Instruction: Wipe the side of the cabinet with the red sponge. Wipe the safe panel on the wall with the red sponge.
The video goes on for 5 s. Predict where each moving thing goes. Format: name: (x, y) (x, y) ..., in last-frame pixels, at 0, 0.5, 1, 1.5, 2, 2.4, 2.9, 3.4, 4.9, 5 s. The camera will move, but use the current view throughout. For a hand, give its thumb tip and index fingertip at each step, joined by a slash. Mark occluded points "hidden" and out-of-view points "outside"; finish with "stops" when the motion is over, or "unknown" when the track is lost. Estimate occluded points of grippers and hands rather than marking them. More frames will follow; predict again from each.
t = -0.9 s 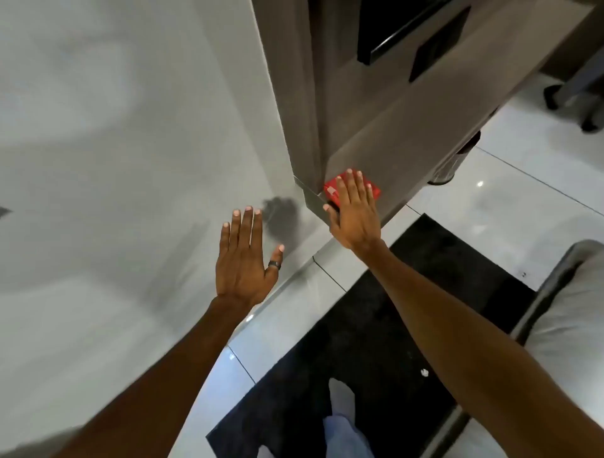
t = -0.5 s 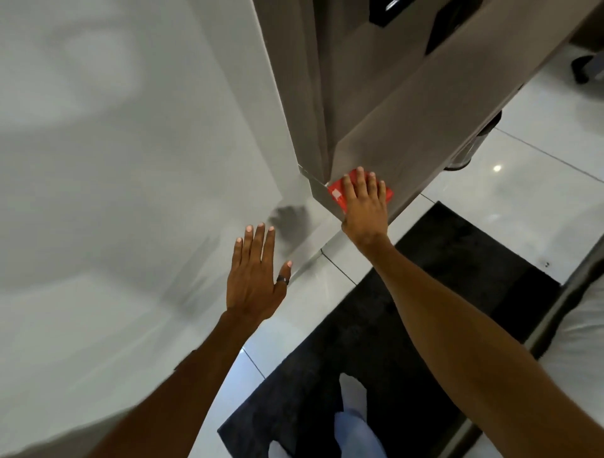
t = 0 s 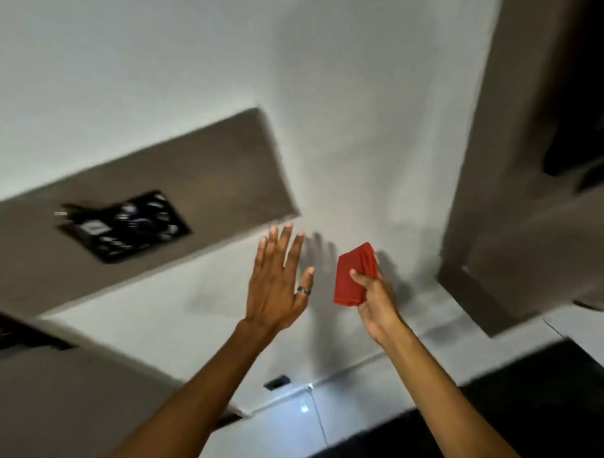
red sponge cloth: (355, 275) (149, 210) (152, 206) (138, 203) (149, 215) (167, 228) (158, 219) (152, 215) (114, 246) (125, 243)
left hand: (310, 266)/(298, 232) (79, 245)/(34, 211) (73, 235)/(35, 203) (76, 234)/(32, 205) (75, 236)/(33, 208) (77, 235)/(33, 206) (81, 237)/(35, 210) (76, 236)/(35, 206) (70, 238)/(27, 210) (69, 239)/(26, 213)
right hand: (348, 276)/(353, 256) (158, 233)/(130, 191) (144, 227)/(116, 200) (124, 218)/(121, 185) (138, 236)/(142, 199) (151, 243)/(151, 214) (137, 232)/(141, 201) (129, 229)/(128, 199) (104, 263)/(93, 239) (101, 254)/(104, 226)

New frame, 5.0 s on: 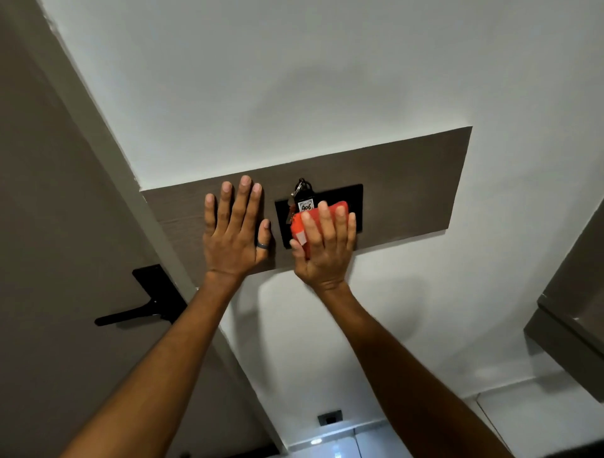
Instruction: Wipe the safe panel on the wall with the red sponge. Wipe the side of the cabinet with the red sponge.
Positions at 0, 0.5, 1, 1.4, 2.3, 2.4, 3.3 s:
red sponge cloth: (320, 225) (321, 222) (328, 227) (350, 205) (348, 203) (349, 200) (514, 317)
left hand: (262, 215)/(249, 182) (260, 214)/(246, 181) (260, 215)/(247, 182) (261, 215)/(249, 183) (260, 215)/(248, 183) (262, 216)/(250, 183) (466, 310)/(452, 278)
right hand: (294, 232)/(306, 206) (297, 229)/(311, 203) (315, 240)/(317, 215) (331, 217)/(335, 191) (329, 204)/(329, 183) (325, 209)/(324, 185) (539, 299)/(518, 297)

